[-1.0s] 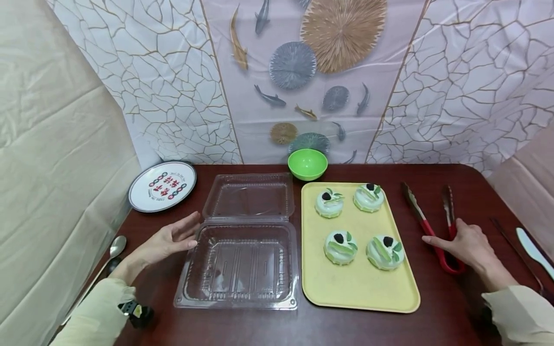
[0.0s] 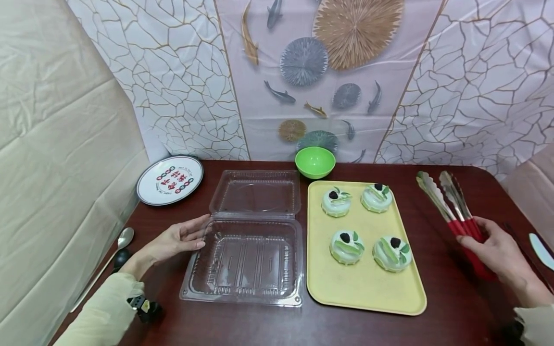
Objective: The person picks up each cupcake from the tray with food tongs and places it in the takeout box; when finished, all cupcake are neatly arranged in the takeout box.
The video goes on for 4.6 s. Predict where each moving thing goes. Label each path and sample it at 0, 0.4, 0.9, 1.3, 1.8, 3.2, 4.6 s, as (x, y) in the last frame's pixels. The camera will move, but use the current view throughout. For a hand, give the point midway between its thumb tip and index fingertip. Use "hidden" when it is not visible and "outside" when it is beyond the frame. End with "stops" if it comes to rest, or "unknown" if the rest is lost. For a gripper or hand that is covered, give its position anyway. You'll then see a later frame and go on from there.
red-handled metal tongs: (455, 225) (461, 233) (472, 268) (473, 284) (466, 286) (455, 263) (273, 270)
green cupcake with blackberry: (392, 254) (392, 254) (392, 254) (392, 254) (392, 254) (392, 225) (224, 265)
right hand: (469, 225) (469, 231) (482, 262) (480, 273) (474, 276) (464, 258) (286, 257)

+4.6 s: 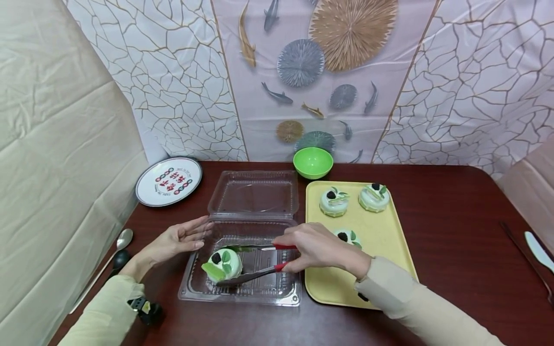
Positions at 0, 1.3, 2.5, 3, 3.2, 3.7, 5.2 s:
red-handled metal tongs: (272, 269) (261, 273) (299, 252) (405, 259) (416, 268) (402, 274) (377, 257)
green cupcake with blackberry: (223, 265) (216, 274) stops
green cupcake with blackberry: (347, 239) (347, 239) (347, 239) (347, 239) (347, 239) (347, 239) (319, 227)
right hand: (284, 256) (272, 261) (310, 239) (416, 250) (427, 261) (413, 266) (388, 250)

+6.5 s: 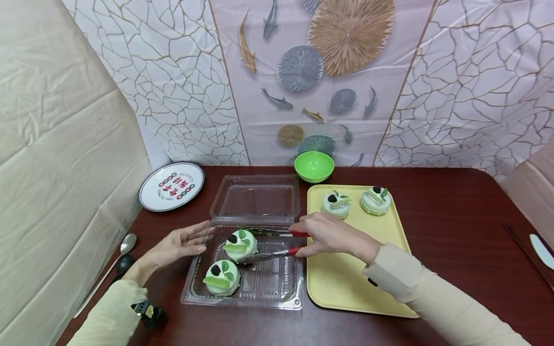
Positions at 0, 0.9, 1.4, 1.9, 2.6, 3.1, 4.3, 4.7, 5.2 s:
red-handled metal tongs: (285, 253) (277, 253) (276, 254) (278, 255) (282, 256) (285, 258) (373, 215) (423, 224) (419, 231)
right hand: (299, 243) (291, 243) (291, 244) (294, 244) (297, 245) (299, 246) (387, 211) (439, 222) (435, 228)

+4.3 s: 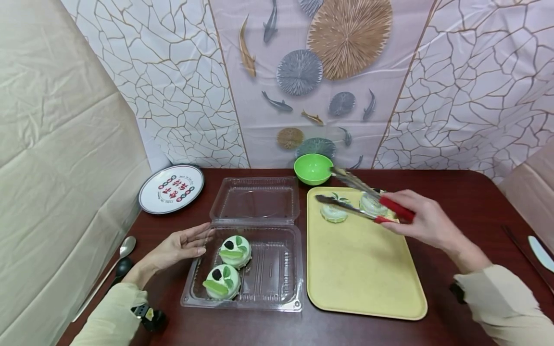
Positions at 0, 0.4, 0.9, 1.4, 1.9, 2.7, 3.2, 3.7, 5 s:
red-handled metal tongs: (372, 216) (422, 226) (418, 232) (414, 229) (414, 229) (372, 231) (318, 270) (307, 270) (302, 269)
green cupcake with blackberry: (374, 204) (374, 204) (374, 204) (374, 204) (376, 202) (321, 202) (266, 264) (257, 276) (257, 279)
right hand: (387, 213) (438, 223) (434, 230) (429, 227) (429, 227) (385, 226) (329, 257) (316, 256) (312, 255)

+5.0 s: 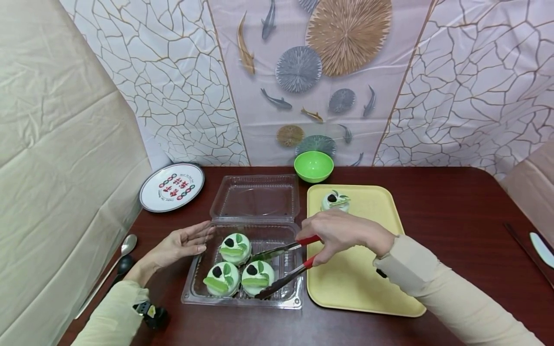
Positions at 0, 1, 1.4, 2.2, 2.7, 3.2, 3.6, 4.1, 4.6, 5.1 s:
red-handled metal tongs: (301, 267) (389, 221) (382, 228) (377, 227) (376, 228) (374, 228) (340, 241) (323, 247) (316, 245) (314, 244)
green cupcake with blackberry: (335, 203) (335, 203) (335, 203) (335, 205) (335, 205) (329, 201) (288, 223) (270, 241) stops
right hand: (312, 253) (403, 216) (397, 223) (392, 223) (390, 223) (388, 223) (353, 232) (334, 238) (331, 236) (330, 235)

